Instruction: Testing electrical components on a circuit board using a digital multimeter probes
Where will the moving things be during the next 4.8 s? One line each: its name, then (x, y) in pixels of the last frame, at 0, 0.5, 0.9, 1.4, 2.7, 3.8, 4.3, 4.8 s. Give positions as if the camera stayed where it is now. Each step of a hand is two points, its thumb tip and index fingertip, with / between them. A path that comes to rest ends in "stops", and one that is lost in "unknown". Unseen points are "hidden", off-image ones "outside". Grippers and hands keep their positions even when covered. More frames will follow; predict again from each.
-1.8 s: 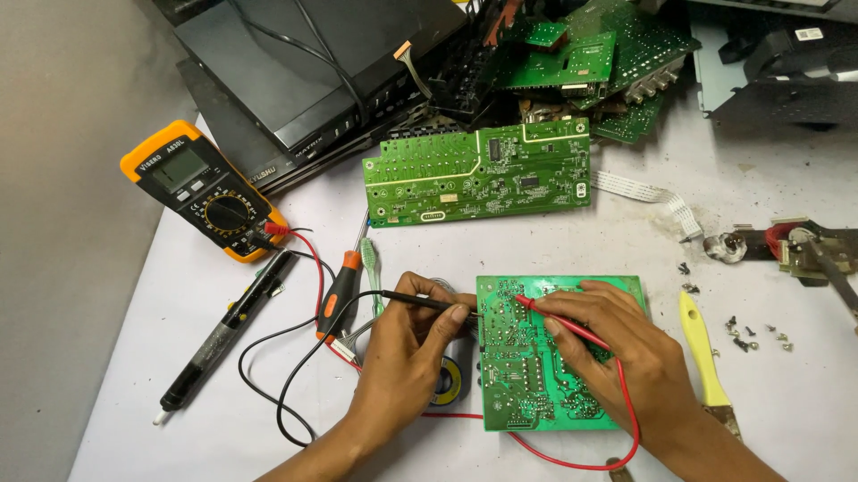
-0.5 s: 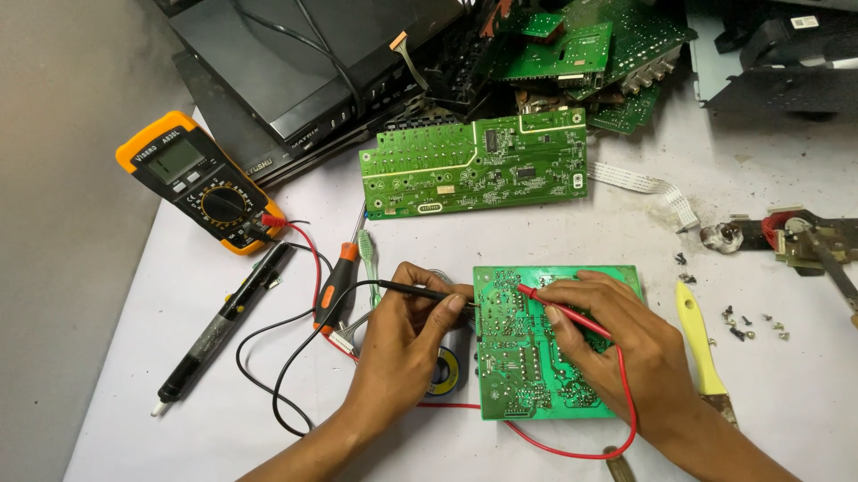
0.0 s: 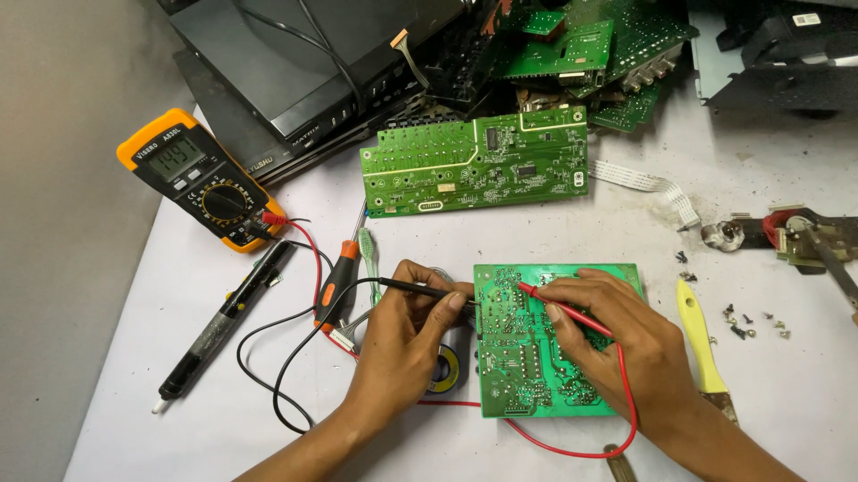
right hand: (552, 308)/(542, 290) (551, 308)/(543, 293) (565, 306)/(557, 295) (568, 306)/(559, 297) (559, 307)/(551, 295) stops

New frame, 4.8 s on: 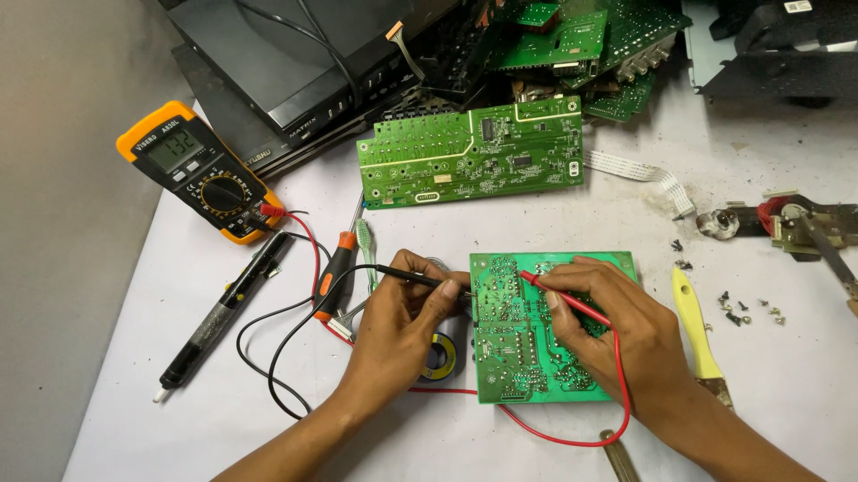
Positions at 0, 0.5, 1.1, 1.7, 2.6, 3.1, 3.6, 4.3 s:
red multimeter probe: (564, 297) (565, 298) (564, 298) (564, 298) (567, 320) (581, 318) stops
right hand: (554, 295)/(544, 283) (553, 294)/(545, 284) (554, 294)/(545, 284) (554, 295)/(544, 284) (555, 310)/(546, 308) (571, 306)/(563, 307) stops

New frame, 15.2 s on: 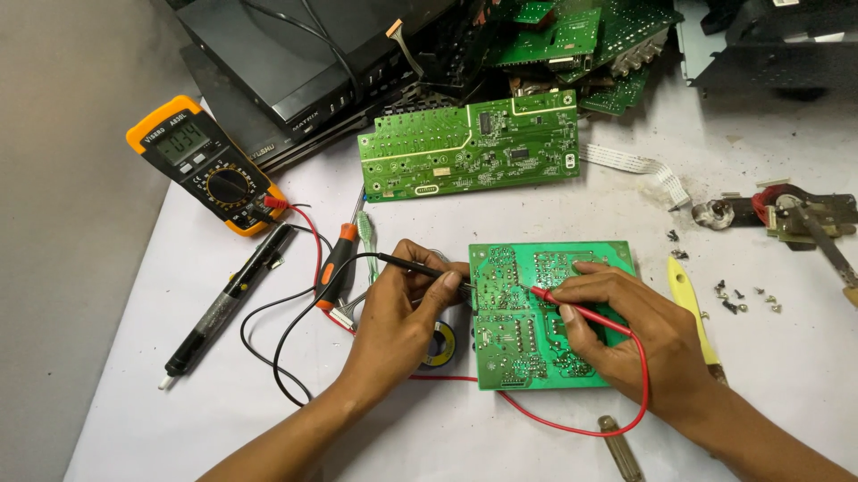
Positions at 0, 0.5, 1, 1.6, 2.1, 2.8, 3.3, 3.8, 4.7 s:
red multimeter probe: (579, 311) (580, 311) (582, 311) (583, 320) (579, 310) (579, 313) (598, 340) (588, 339) (588, 342)
right hand: (570, 305)/(563, 298) (569, 305)/(563, 297) (572, 303)/(562, 297) (568, 311)/(565, 308) (569, 305)/(564, 298) (568, 306)/(560, 300) (582, 335)/(572, 330) (575, 331)/(567, 329) (573, 335)/(563, 336)

